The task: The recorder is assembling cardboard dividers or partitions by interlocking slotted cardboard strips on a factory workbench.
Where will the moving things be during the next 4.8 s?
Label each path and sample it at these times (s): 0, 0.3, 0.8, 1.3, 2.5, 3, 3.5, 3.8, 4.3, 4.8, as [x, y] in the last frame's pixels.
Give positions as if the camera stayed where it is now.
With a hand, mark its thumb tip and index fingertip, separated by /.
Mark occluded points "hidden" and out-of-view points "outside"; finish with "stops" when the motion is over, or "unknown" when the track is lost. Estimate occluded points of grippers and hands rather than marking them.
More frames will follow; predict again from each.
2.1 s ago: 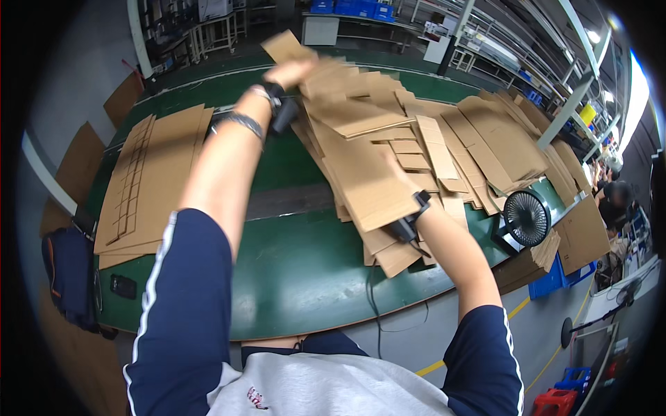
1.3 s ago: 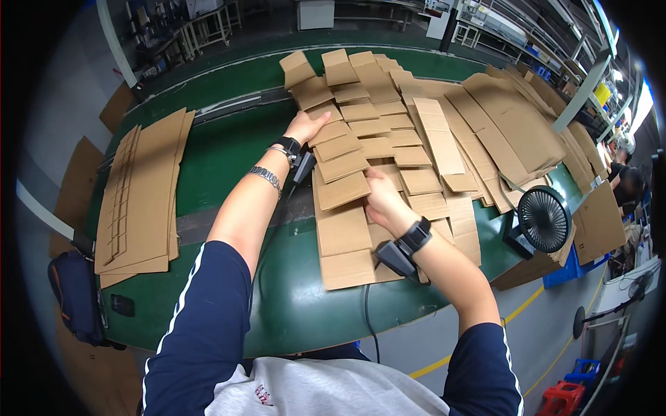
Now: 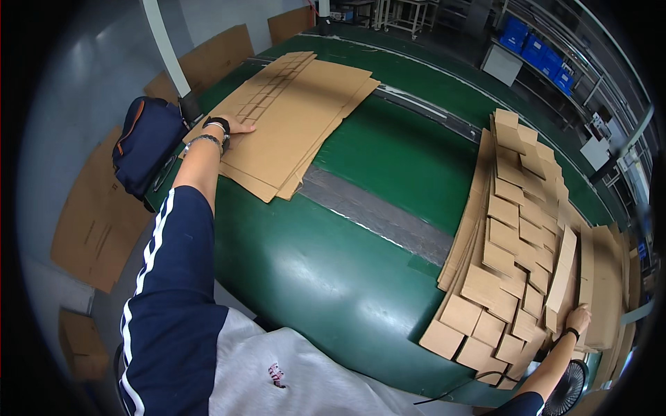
single-slot cardboard strip: [586, 276] [607, 282] [571, 238] [536, 238] [541, 252] stops
long multi-slot cardboard strip: [265, 94] [271, 89] [296, 117] [305, 186] [245, 119] [269, 104] [282, 116] [292, 133] [278, 163] [291, 192]
long multi-slot cardboard strip: hidden hidden hidden [263, 206] hidden hidden [231, 124] stops
single-slot cardboard strip: hidden hidden hidden hidden [603, 235] [500, 215] [446, 205] [429, 198] [438, 193] [417, 203]
left hand: [257, 131]/[234, 122] [247, 122]/[239, 118] [271, 146]/[303, 124] [274, 229]/[289, 187] [217, 143]/[221, 116] [249, 136]/[247, 126] [236, 145]/[250, 129] [219, 184]/[234, 160] [321, 170]/[350, 160] [386, 201]/[390, 197]
right hand: [576, 312]/[588, 305] [598, 323]/[608, 313] [574, 270]/[570, 262] [523, 279]/[535, 277] [596, 291]/[597, 278] [498, 273]/[493, 254] [444, 253]/[440, 239] [432, 250]/[430, 234] [443, 238]/[447, 223] [422, 247]/[444, 208]

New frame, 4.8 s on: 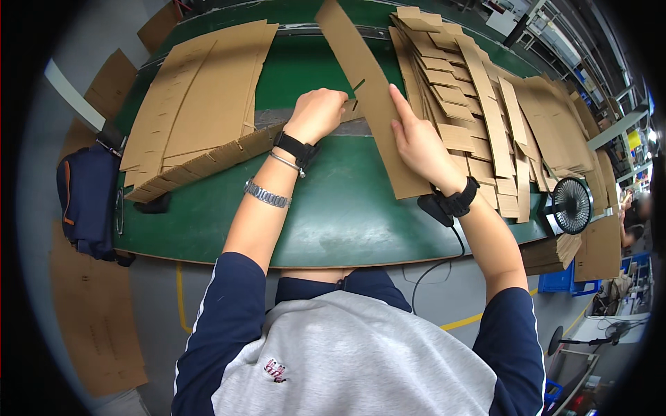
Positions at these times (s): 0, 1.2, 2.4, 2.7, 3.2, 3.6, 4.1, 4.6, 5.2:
long multi-slot cardboard strip: [250, 146] [279, 146] [260, 162] [256, 161] [260, 171] [255, 173] [254, 171] [288, 131] [283, 143]
single-slot cardboard strip: [373, 92] [364, 126] [361, 92] [371, 95] [386, 99] [399, 102] [368, 88] [369, 95] [362, 81]
single-slot cardboard strip: hidden [531, 102] [440, 51] [352, 82] [354, 86] [351, 91] [356, 99] [347, 107] [345, 95]
left hand: [340, 108]/[341, 104] [343, 114]/[361, 96] [318, 104]/[323, 99] [321, 106]/[329, 97] [326, 106]/[336, 97] [322, 105]/[331, 99] [326, 107]/[347, 71] [324, 116]/[340, 77] [305, 123]/[301, 116]
right hand: [394, 125]/[397, 86] [527, 111]/[528, 105] [495, 98]/[493, 71] [433, 135]/[420, 101] [431, 135]/[416, 100] [414, 150]/[400, 114] [414, 152]/[399, 120] [559, 116]/[560, 112] [544, 145]/[546, 152]

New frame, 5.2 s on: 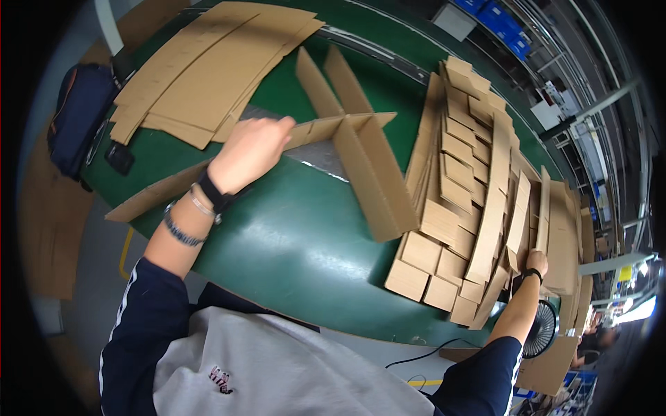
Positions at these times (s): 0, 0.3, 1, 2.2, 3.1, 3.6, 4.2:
long multi-slot cardboard strip: [255, 151] [237, 147] [220, 151] [219, 155] [268, 151] stops
single-slot cardboard strip: [366, 116] [379, 120] [372, 101] [379, 120] [376, 122] [377, 120] hidden
single-slot cardboard strip: [341, 125] [353, 121] hidden [354, 125] [355, 133] [353, 129] [350, 142]
single-slot cardboard strip: [543, 213] [570, 159] [326, 103] [332, 132] [325, 141] stops
single-slot cardboard strip: hidden hidden hidden hidden [538, 207] [540, 219] [383, 102]
left hand: [286, 139]/[286, 130] [308, 123]/[309, 115] [310, 120]/[316, 119] [308, 134]/[315, 121] [296, 148]/[333, 108] [268, 154]/[267, 145] [304, 63]/[306, 41]
right hand: [535, 250]/[534, 257] [566, 207]/[570, 202] [381, 193]/[379, 144] [387, 221]/[379, 170] [546, 196]/[553, 184] [535, 258]/[538, 265] [442, 197]/[444, 167]

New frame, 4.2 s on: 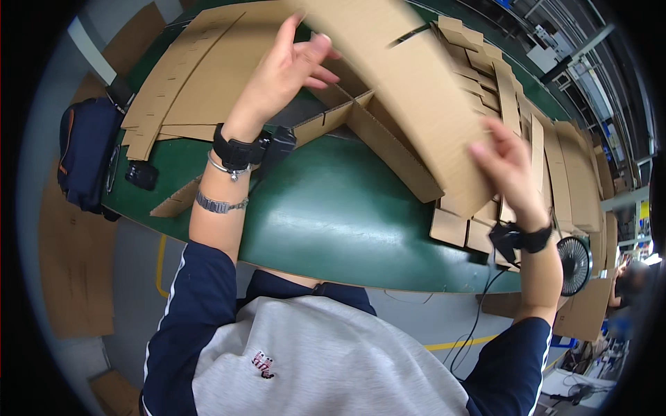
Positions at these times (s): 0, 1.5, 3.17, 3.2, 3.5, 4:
long multi-slot cardboard strip: [302, 132] [271, 156] [304, 134] [301, 130] [342, 127] [336, 118]
single-slot cardboard strip: [380, 107] hidden [370, 96] [367, 94] [390, 106] [370, 99]
single-slot cardboard strip: [356, 112] [303, 79] [348, 109] [341, 109] [361, 115] [338, 111]
single-slot cardboard strip: [401, 68] [351, 108] [329, 137] [320, 134] [329, 126] [306, 126]
left hand: [328, 42]/[317, 23] [317, 121]/[323, 112] [305, 125]/[328, 101] [297, 126]/[319, 102] [303, 135]/[323, 87] [280, 138]/[291, 113]
right hand: [470, 145]/[465, 119] [402, 180]/[406, 127] [396, 189]/[390, 138] [398, 185]/[397, 129] [554, 176]/[560, 172] [556, 197]/[561, 198]

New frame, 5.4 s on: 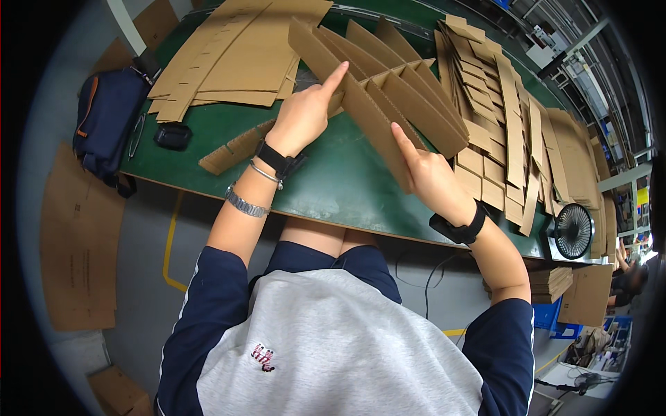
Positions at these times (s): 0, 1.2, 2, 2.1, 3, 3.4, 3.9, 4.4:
long multi-slot cardboard strip: [331, 104] [343, 100] [346, 88] [340, 91] [329, 104] [335, 103] [351, 90] [354, 94]
single-slot cardboard strip: [416, 64] [410, 69] [438, 67] [433, 66] [425, 63] [423, 61] [416, 60] [433, 64]
single-slot cardboard strip: [393, 75] [391, 75] [422, 70] [416, 69] [400, 69] [402, 65] [398, 66] [414, 67]
single-slot cardboard strip: [369, 83] [374, 85] [403, 75] [397, 74] [380, 73] [384, 68] [381, 71] [397, 73]
single-slot cardboard strip: [349, 57] [354, 99] [382, 80] [377, 79] [351, 52] [351, 56] [363, 78] [375, 81]
single-slot cardboard strip: [352, 94] [330, 116] [358, 85] [354, 88] [293, 59] [289, 62] [317, 66] [357, 95]
single-slot cardboard strip: hidden [544, 137] [563, 62] [519, 54] [342, 80] [346, 82] [338, 100] [346, 112]
left hand: [322, 103]/[340, 69] [303, 124]/[321, 85] [335, 91]/[338, 78] [330, 96]/[331, 80] [308, 113]/[318, 99] [307, 118]/[320, 100] [302, 128]/[317, 109] [317, 134]/[333, 92]
right hand: [407, 167]/[400, 124] [547, 170]/[551, 168] [563, 108]/[572, 94] [519, 99]/[534, 72] [395, 140]/[389, 106] [398, 121]/[382, 77] [391, 135]/[366, 94] [391, 157]/[371, 113]

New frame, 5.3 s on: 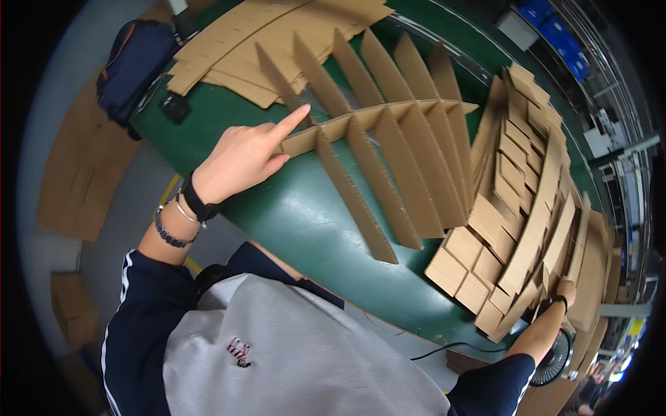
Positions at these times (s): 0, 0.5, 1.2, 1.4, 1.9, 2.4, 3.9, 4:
long multi-slot cardboard strip: [338, 127] [320, 121] [351, 107] [353, 106] [354, 110] [346, 115] [349, 116] [350, 125]
single-slot cardboard strip: [454, 104] [454, 108] [465, 115] [468, 118] [455, 115] [446, 109] [452, 108] [459, 106]
single-slot cardboard strip: [382, 116] [384, 111] [383, 104] [388, 103] [386, 108] [375, 107] [374, 110] [388, 115]
single-slot cardboard strip: [352, 123] [358, 112] [356, 110] [358, 110] [362, 109] [353, 111] [343, 122] [360, 126]
single-slot cardboard strip: [321, 140] [329, 123] [327, 122] [327, 121] [262, 73] [307, 75] [310, 141] [330, 139]
single-slot cardboard strip: [580, 239] [519, 89] [559, 195] [545, 208] [298, 117] [309, 129] [277, 160] [295, 160]
single-slot cardboard strip: hidden hidden hidden hidden hidden hidden [563, 251] [558, 239]
left hand: [279, 156]/[306, 110] [288, 134]/[290, 118] [269, 131]/[282, 118] [270, 133]/[284, 118] [279, 137]/[299, 120] [271, 153]/[293, 133] [232, 157]/[236, 142] [238, 162]/[236, 152]
right hand: [567, 277]/[566, 286] [544, 180]/[562, 149] [562, 263]/[589, 232] [553, 281]/[579, 250] [368, 213]/[359, 168] [400, 234]/[387, 190] [547, 288]/[551, 293] [559, 276]/[565, 281]

